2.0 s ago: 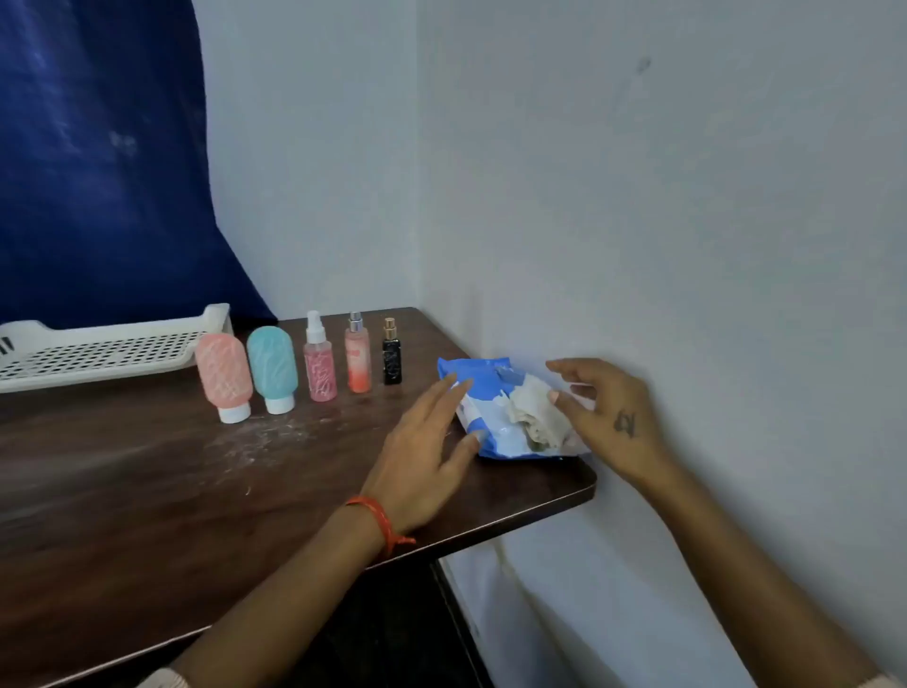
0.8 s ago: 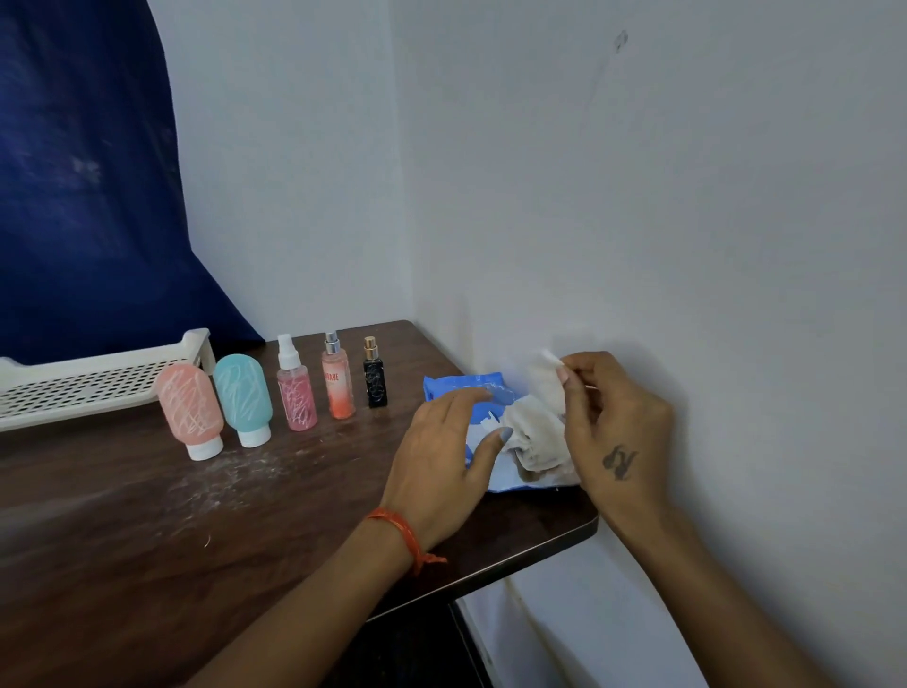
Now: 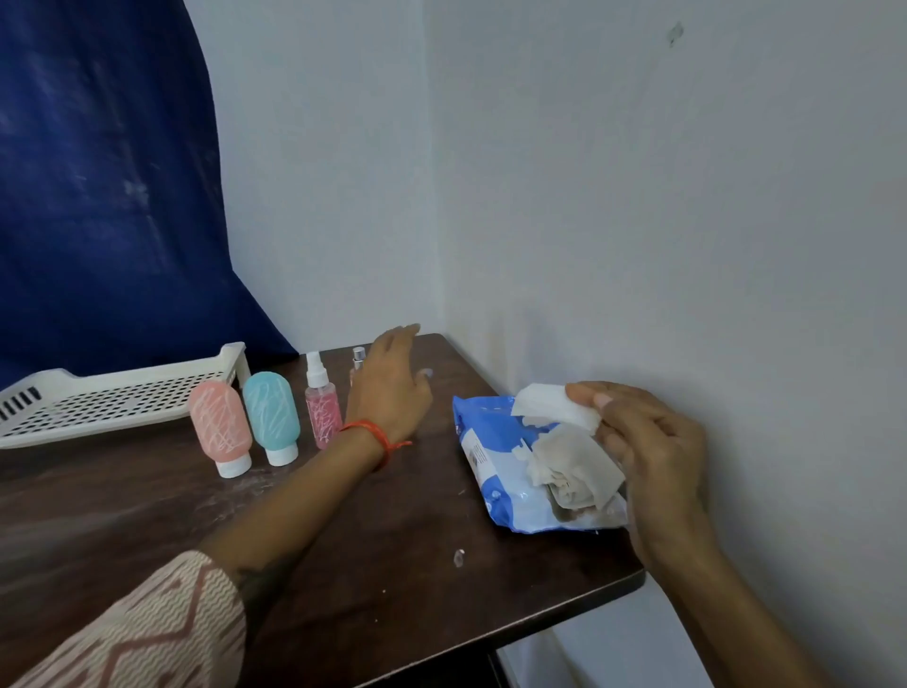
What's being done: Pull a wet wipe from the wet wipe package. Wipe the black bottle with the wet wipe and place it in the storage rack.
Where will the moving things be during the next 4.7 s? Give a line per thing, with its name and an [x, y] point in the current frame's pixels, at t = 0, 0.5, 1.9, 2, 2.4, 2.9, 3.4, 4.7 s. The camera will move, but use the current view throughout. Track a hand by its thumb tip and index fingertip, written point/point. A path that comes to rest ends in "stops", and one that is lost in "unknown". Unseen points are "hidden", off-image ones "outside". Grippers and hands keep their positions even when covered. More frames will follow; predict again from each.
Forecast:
black perfume bottle with gold nozzle: [407, 397] [413, 395] [265, 476] stops
white wet wipe: [554, 407] [541, 410] [282, 439] [281, 433] [277, 451] [287, 455] [289, 454] [287, 474]
left hand: [422, 370]/[415, 325] [407, 372]/[409, 360] [258, 427]/[259, 426] [256, 428]/[257, 425] [249, 428]/[243, 431] [258, 431]/[247, 432] stops
right hand: [584, 401]/[576, 390] [538, 420]/[542, 389] [291, 434]/[268, 422] [282, 433]/[270, 418] [256, 453]/[250, 433] [267, 456]/[260, 449] [269, 452]/[267, 444] [269, 472]/[264, 466]

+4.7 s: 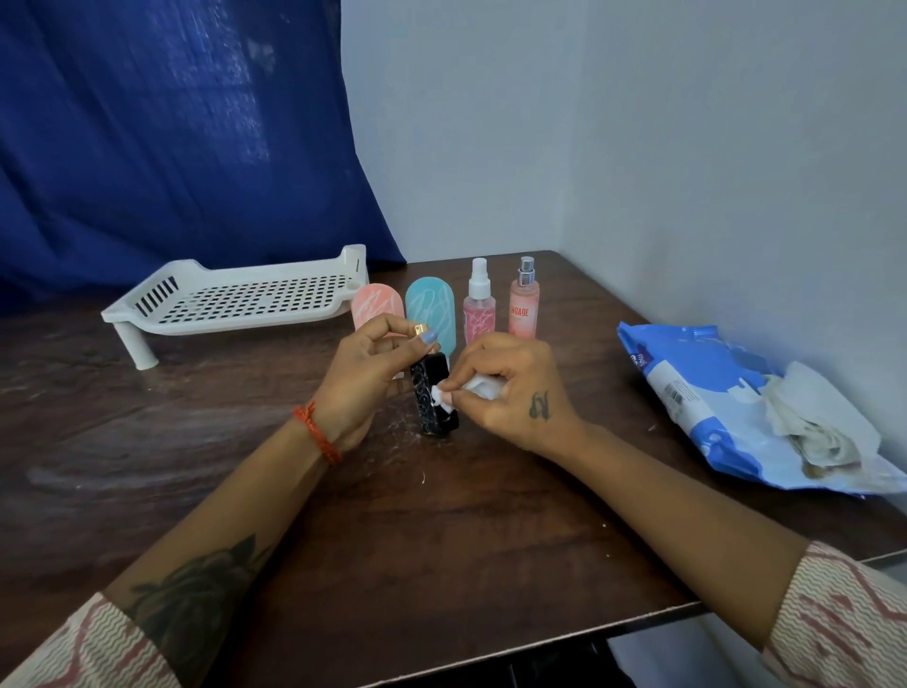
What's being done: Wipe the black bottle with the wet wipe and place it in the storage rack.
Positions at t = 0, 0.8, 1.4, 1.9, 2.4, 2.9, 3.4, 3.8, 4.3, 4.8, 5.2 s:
white wet wipe: [469, 390] [464, 405] [466, 418] [470, 414] [466, 364] [455, 424] [493, 336] [472, 363] [465, 363] [481, 356] [478, 365]
left hand: [435, 335]/[427, 336] [431, 334]/[424, 333] [428, 331]/[424, 333] [425, 334]/[420, 336] [435, 340]/[430, 337] [435, 336]/[428, 339] [436, 343]/[435, 338] [440, 342]/[444, 333] [432, 339]/[444, 322] stops
right hand: [448, 386]/[446, 379] [441, 402]/[438, 396] [445, 421]/[441, 421] [451, 420]/[446, 417] [446, 358]/[446, 340] [431, 420]/[432, 422] [481, 327]/[485, 314] [450, 352]/[446, 342] [442, 367]/[445, 340] [454, 349]/[457, 339] [454, 360]/[452, 349]

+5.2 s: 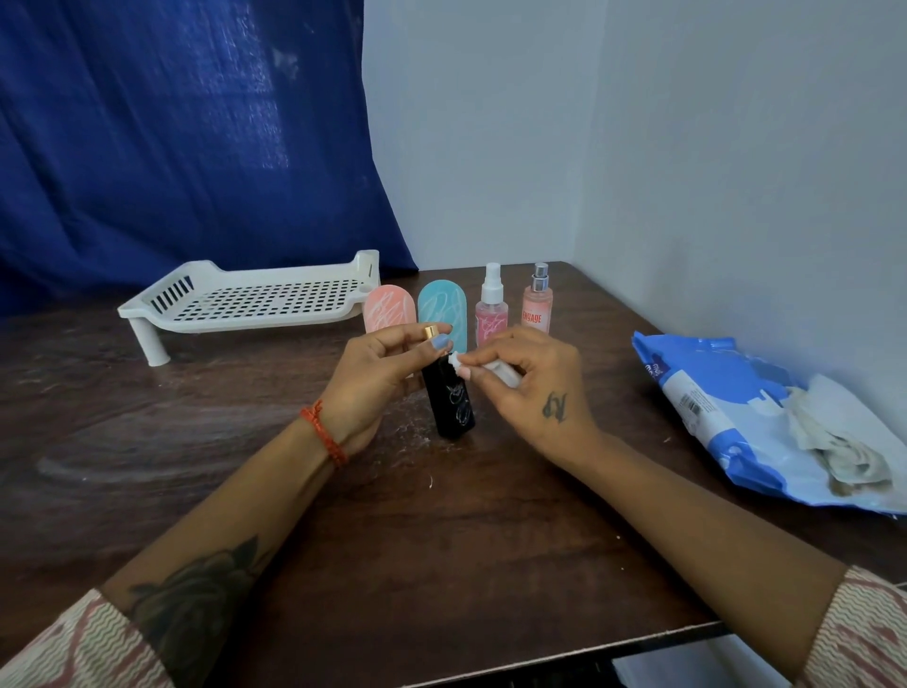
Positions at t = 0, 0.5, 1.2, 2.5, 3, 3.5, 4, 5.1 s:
white wet wipe: [489, 369] [487, 372] [482, 395] [477, 412] [494, 394] [490, 372] [495, 403] [484, 366]
right hand: [465, 363]/[463, 352] [464, 366]/[461, 355] [461, 390]/[459, 386] [453, 411]/[449, 408] [478, 399]/[468, 397] [465, 369]/[464, 359] [476, 402]/[475, 402] [460, 360]/[457, 345]

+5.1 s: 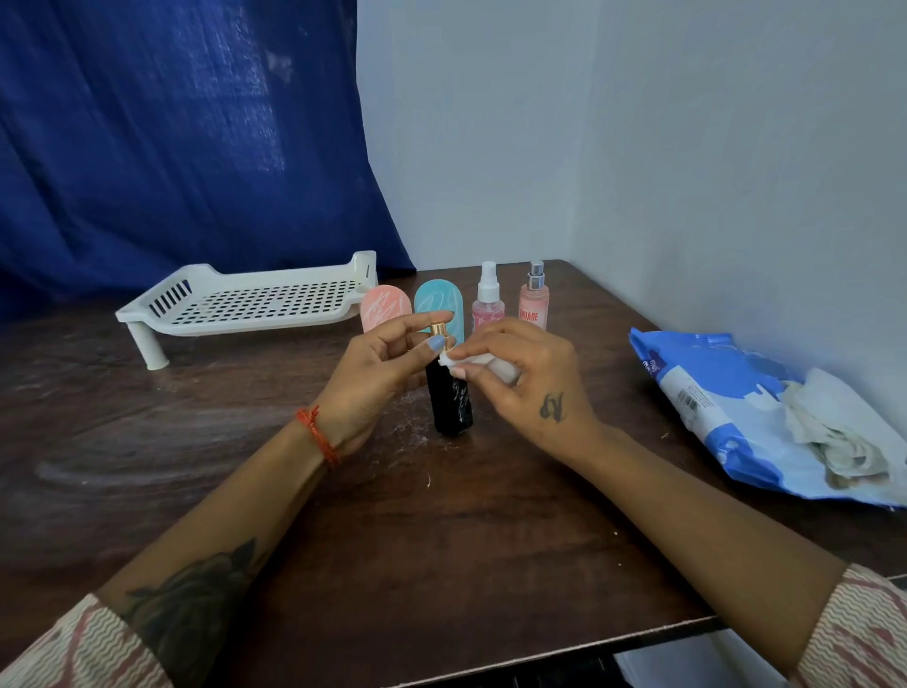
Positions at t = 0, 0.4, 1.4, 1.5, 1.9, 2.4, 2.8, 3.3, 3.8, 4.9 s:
white wet wipe: [480, 365] [481, 369] [485, 386] [489, 377] [487, 389] [486, 390] [486, 393] [480, 395] [479, 414] [487, 364]
left hand: [443, 343]/[454, 313] [444, 344]/[447, 319] [439, 343]/[443, 322] [439, 344]/[443, 323] [443, 346]/[448, 322] [435, 346]/[441, 324] [428, 344]/[437, 324] [427, 344]/[436, 323] [425, 341]/[432, 323] [433, 352]/[449, 325]
right hand: [457, 359]/[453, 343] [455, 360]/[452, 348] [464, 381]/[459, 377] [467, 373]/[462, 367] [465, 386]/[461, 385] [464, 386]/[460, 383] [467, 393]/[458, 392] [457, 394]/[450, 391] [467, 422]/[459, 428] [465, 356]/[457, 346]

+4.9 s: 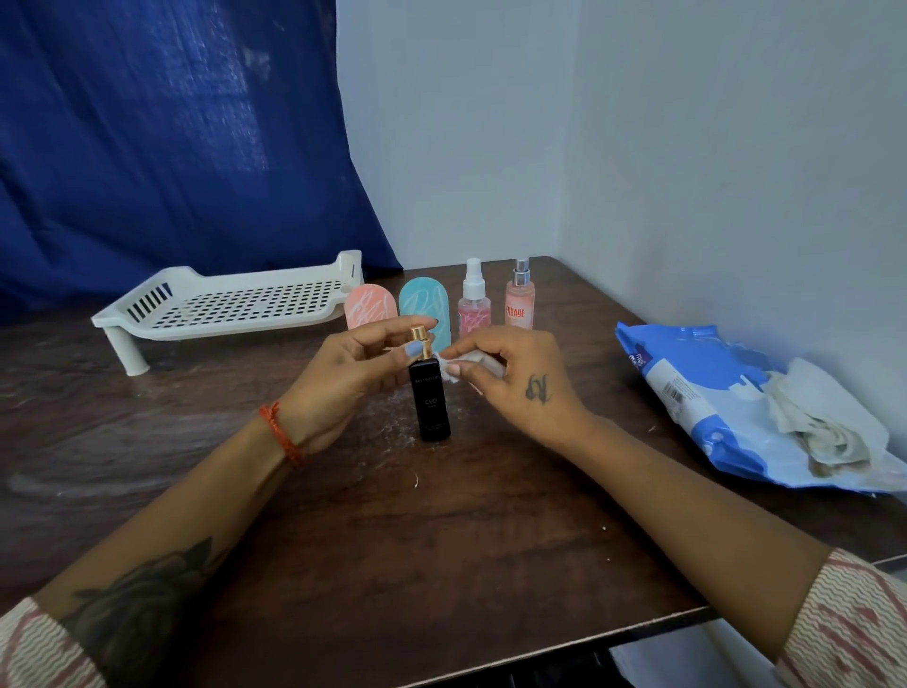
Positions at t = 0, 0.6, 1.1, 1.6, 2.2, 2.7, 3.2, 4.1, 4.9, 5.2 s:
white wet wipe: [473, 362] [468, 355] [461, 362] [462, 375] [462, 363] [463, 369] [461, 379] [446, 420] [459, 414] [462, 368]
right hand: [451, 354]/[443, 344] [455, 348]/[448, 332] [442, 362]/[440, 344] [446, 370]/[438, 358] [447, 361]/[441, 348] [448, 367]/[440, 357] [447, 376]/[434, 368] [450, 416]/[429, 423] [453, 410]/[438, 411] [456, 363]/[446, 355]

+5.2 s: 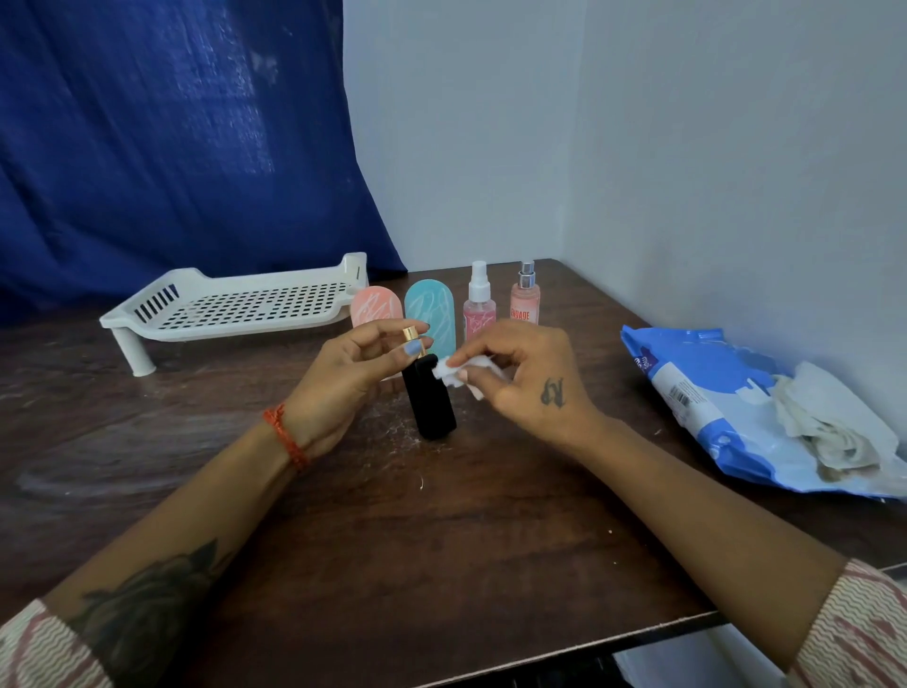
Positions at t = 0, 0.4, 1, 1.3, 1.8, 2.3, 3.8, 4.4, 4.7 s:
white wet wipe: [468, 370] [456, 394] [436, 367] [428, 386] [467, 405] [444, 327] [483, 345] [511, 398] [512, 400]
left hand: [417, 347]/[428, 323] [419, 348]/[428, 327] [422, 349]/[411, 339] [425, 344]/[415, 339] [428, 344]/[412, 337] [455, 350]/[448, 338] [452, 374]/[440, 317] [454, 370]/[445, 329] [417, 322]/[411, 295]
right hand: [461, 365]/[451, 357] [448, 387]/[441, 382] [450, 360]/[442, 345] [447, 378]/[432, 375] [486, 407]/[465, 409] [469, 328]/[456, 307] [483, 335]/[483, 312] [507, 369]/[507, 372] [460, 343]/[464, 306]

